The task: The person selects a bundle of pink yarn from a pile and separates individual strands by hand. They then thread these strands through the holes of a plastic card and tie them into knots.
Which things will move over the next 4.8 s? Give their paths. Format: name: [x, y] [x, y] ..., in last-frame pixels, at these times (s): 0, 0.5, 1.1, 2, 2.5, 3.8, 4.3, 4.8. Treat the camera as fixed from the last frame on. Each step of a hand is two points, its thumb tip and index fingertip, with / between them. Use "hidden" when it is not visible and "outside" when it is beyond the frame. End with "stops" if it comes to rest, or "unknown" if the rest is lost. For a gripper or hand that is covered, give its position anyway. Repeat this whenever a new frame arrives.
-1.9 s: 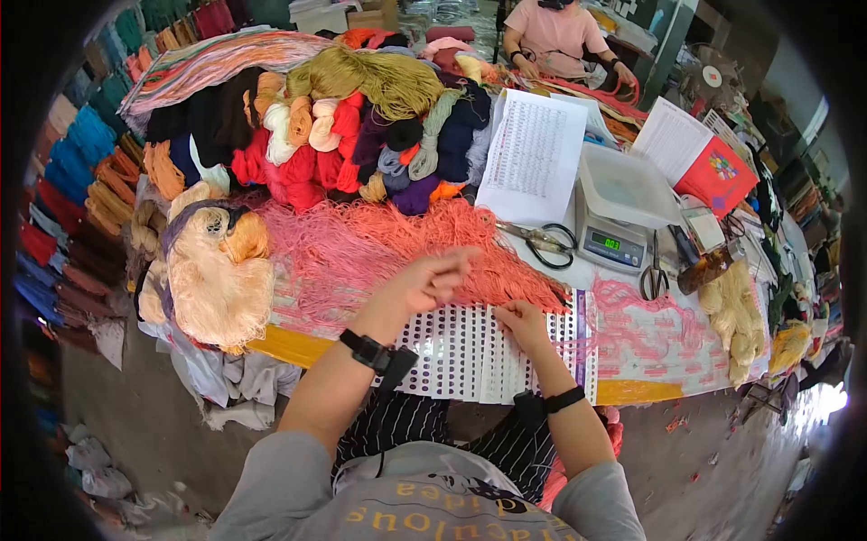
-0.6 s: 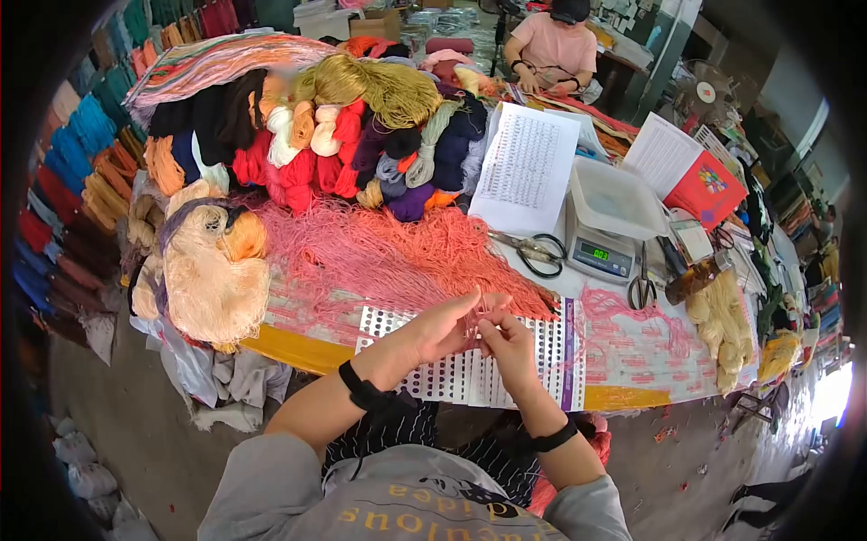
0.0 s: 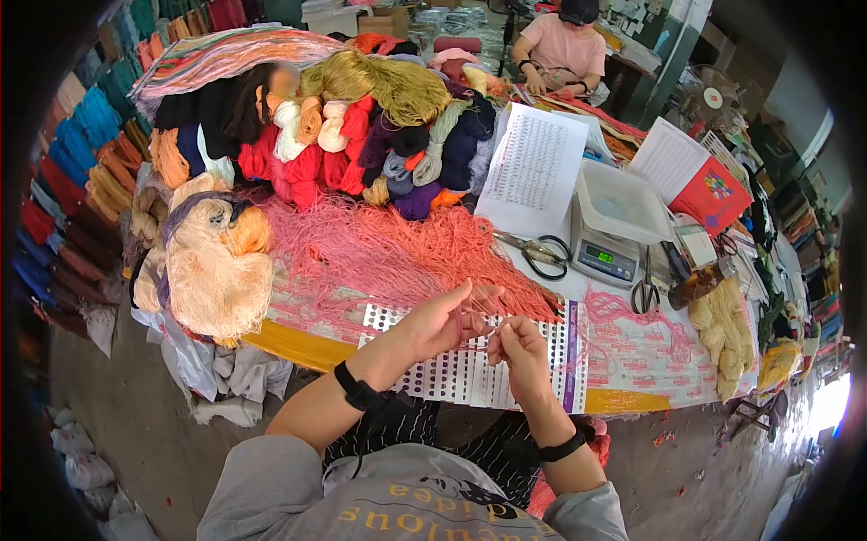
thin bunch of pink yarn strands: [488, 319] [482, 320] [576, 350] [441, 330] [459, 315] [463, 308] [334, 200] [487, 330]
left hand: [468, 281]/[500, 292] [383, 262]/[388, 284] [350, 231]/[376, 235] [477, 306]/[490, 321] [496, 321]/[493, 323] [487, 307]/[487, 312] [361, 200]/[362, 207] [501, 293]/[524, 303]
right hand: [506, 326]/[499, 332] [619, 319]/[611, 315] [631, 308]/[628, 304] [507, 317]/[503, 321] [507, 312]/[507, 319] [505, 316]/[503, 323] [493, 328]/[502, 321] [493, 323]/[491, 318]

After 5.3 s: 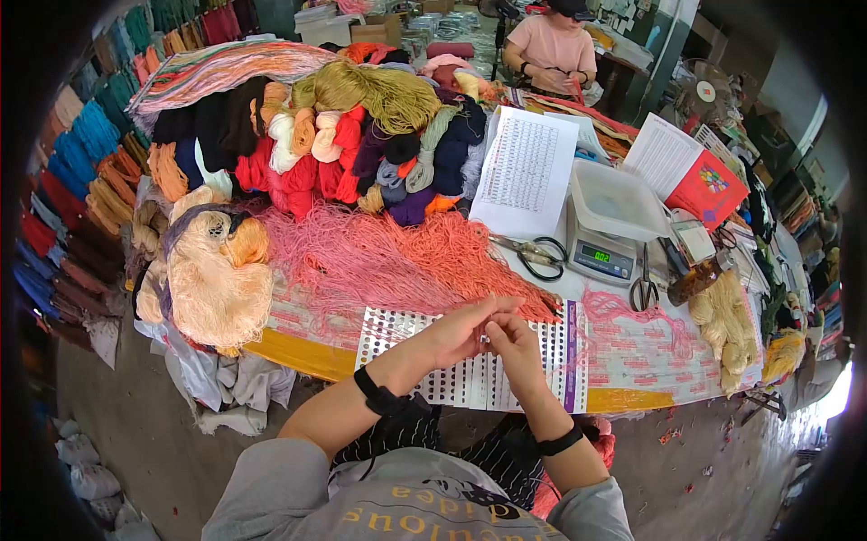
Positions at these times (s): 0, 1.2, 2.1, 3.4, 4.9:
thin bunch of pink yarn strands: [484, 334] [490, 312] [458, 325] [490, 320] [493, 325]
left hand: [493, 294]/[521, 305] [278, 256]/[284, 259] [483, 308]/[496, 324] [502, 315]/[503, 320] [473, 285]/[508, 305]
right hand: [492, 322]/[487, 324] [713, 330]/[708, 322] [514, 321]/[513, 327] [514, 320]/[512, 325] [516, 341]/[512, 348]

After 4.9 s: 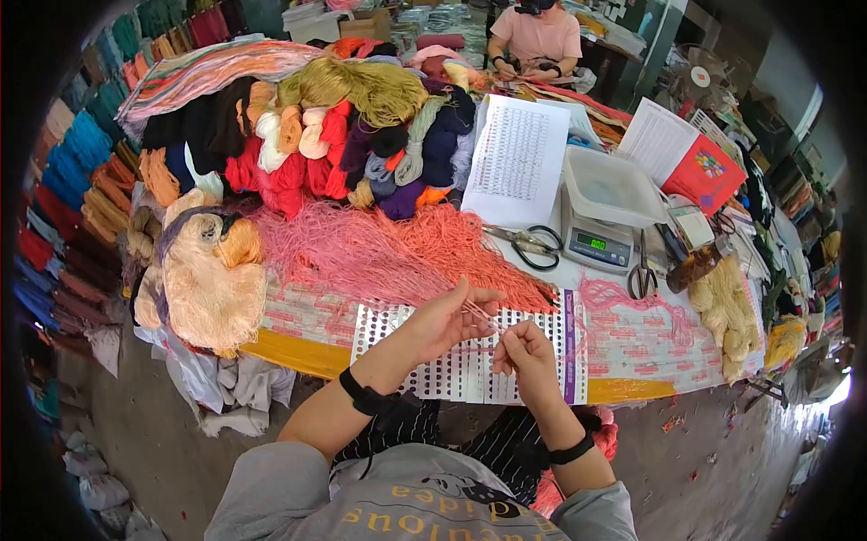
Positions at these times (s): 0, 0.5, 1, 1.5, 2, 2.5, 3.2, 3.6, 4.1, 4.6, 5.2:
thin bunch of pink yarn strands: [485, 318] [483, 320] [491, 322] [574, 353] [466, 317] [496, 311] [482, 296] [330, 194] hidden hidden hidden
left hand: [463, 278]/[500, 297] [458, 273]/[498, 294] [304, 246]/[321, 255] [322, 229]/[341, 228] [499, 301]/[508, 318] [512, 312]/[514, 316] [492, 294]/[493, 298] [343, 204]/[351, 206] [495, 283]/[527, 297] [451, 274]/[474, 270] [321, 256]/[346, 251]
right hand: [509, 333]/[506, 341] [507, 337]/[502, 344] [698, 329]/[691, 320] [653, 306]/[652, 299] [520, 311]/[517, 317] [519, 308]/[518, 314] [520, 311]/[517, 318] [522, 311]/[517, 318] [487, 333]/[493, 326] [631, 374]/[611, 393] [708, 324]/[708, 320]

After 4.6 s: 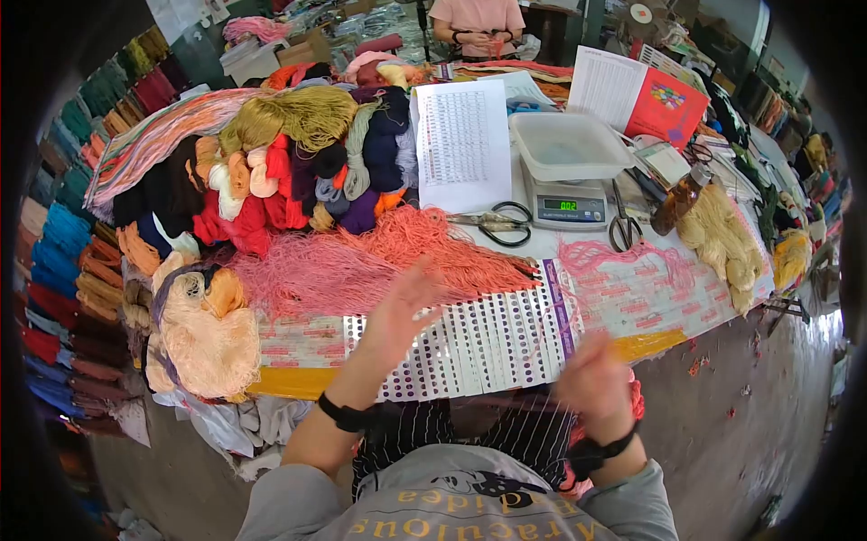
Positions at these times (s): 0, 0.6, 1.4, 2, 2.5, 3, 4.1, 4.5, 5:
small bundle of pink yarn: [611, 254] [611, 254] [632, 265] [449, 363] [453, 405] [448, 381] [439, 405] stops
left hand: [404, 277]/[430, 266] [288, 288]/[312, 277] [347, 302]/[368, 300] [422, 339]/[452, 343] [421, 338]/[472, 336] [441, 397]/[478, 350] [441, 421]/[477, 380] [442, 411]/[469, 384] [437, 412]/[456, 384]
right hand: [614, 337]/[594, 363] [704, 260]/[702, 256] [687, 259]/[688, 255] [501, 296]/[492, 295] [433, 361]/[408, 392] [471, 269]/[442, 286] [449, 301]/[414, 341] [449, 294]/[418, 325] [453, 301]/[429, 321]

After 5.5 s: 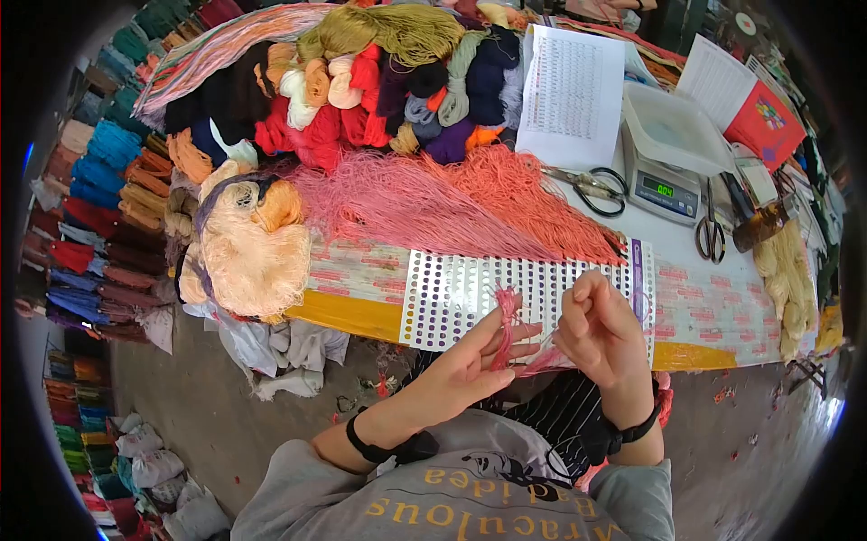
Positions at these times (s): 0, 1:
left hand: [518, 373]/[520, 298] [485, 324]/[497, 321]
right hand: [610, 285]/[580, 297] [515, 343]/[513, 341]

